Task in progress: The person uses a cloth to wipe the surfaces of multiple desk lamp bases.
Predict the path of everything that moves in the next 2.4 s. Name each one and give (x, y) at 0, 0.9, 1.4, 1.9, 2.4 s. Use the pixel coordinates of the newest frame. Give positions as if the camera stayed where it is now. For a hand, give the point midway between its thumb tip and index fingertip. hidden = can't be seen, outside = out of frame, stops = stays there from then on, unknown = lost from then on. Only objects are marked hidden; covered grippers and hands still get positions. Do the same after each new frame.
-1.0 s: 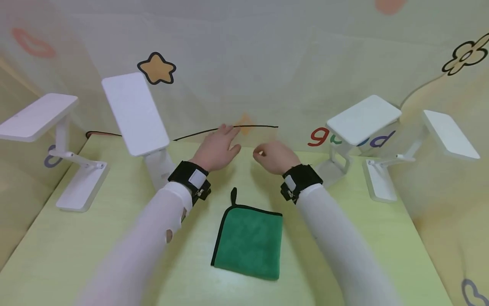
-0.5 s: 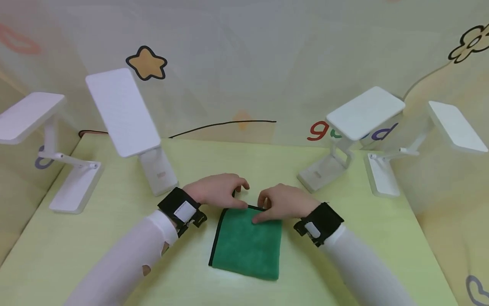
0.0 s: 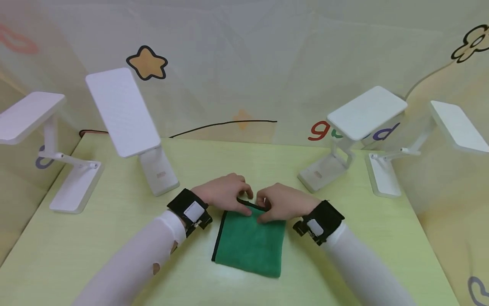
green cloth with black trim: (251, 241) (247, 164) (262, 158) (271, 158) (274, 160)
left hand: (254, 203) (253, 158) (209, 155) (137, 144) (142, 138)
right hand: (262, 210) (256, 171) (270, 156) (278, 151) (280, 151)

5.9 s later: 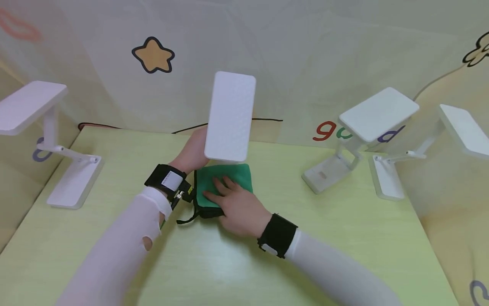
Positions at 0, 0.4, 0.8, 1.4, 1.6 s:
green cloth with black trim: (222, 188) (224, 170) (228, 187) (226, 169) (232, 175)
right hand: (219, 197) (217, 177) (224, 195) (218, 176) (227, 183)

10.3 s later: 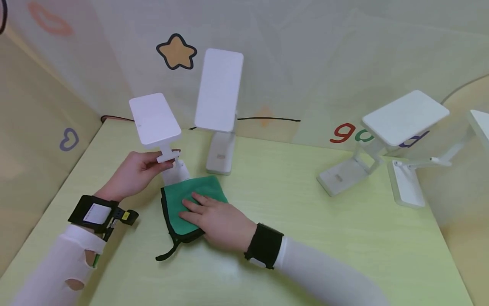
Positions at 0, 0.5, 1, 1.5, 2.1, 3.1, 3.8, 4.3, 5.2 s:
green cloth with black trim: (191, 204) (177, 193) (181, 199) (173, 184) (179, 208) (173, 191) (176, 209) (177, 182) (173, 181)
right hand: (199, 214) (180, 201) (183, 206) (174, 193) (180, 215) (174, 200) (183, 218) (182, 190) (179, 190)

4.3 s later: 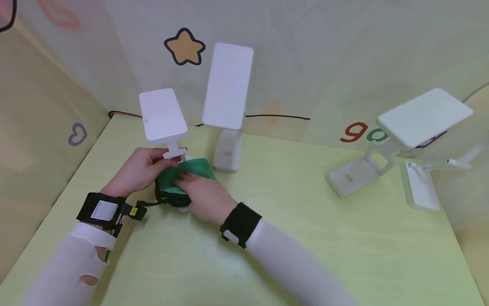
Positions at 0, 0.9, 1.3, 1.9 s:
green cloth with black trim: (183, 179) (179, 178) (187, 201) (187, 186)
right hand: (189, 188) (186, 188) (197, 207) (192, 192)

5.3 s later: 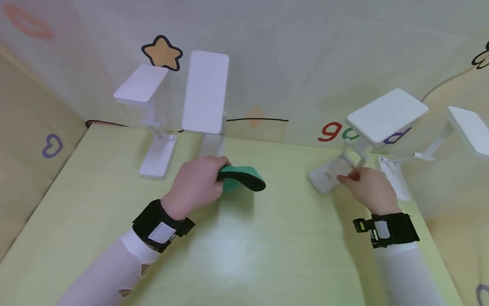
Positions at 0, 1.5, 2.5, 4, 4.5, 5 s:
green cloth with black trim: (238, 179) (257, 179) (259, 183) (259, 179) (254, 196) (258, 179)
white desk lamp with wide head: (371, 135) (273, 138) (273, 138) stops
left hand: (228, 175) (258, 177) (263, 182) (263, 179) (259, 196) (261, 178)
right hand: (336, 178) (272, 153) stops

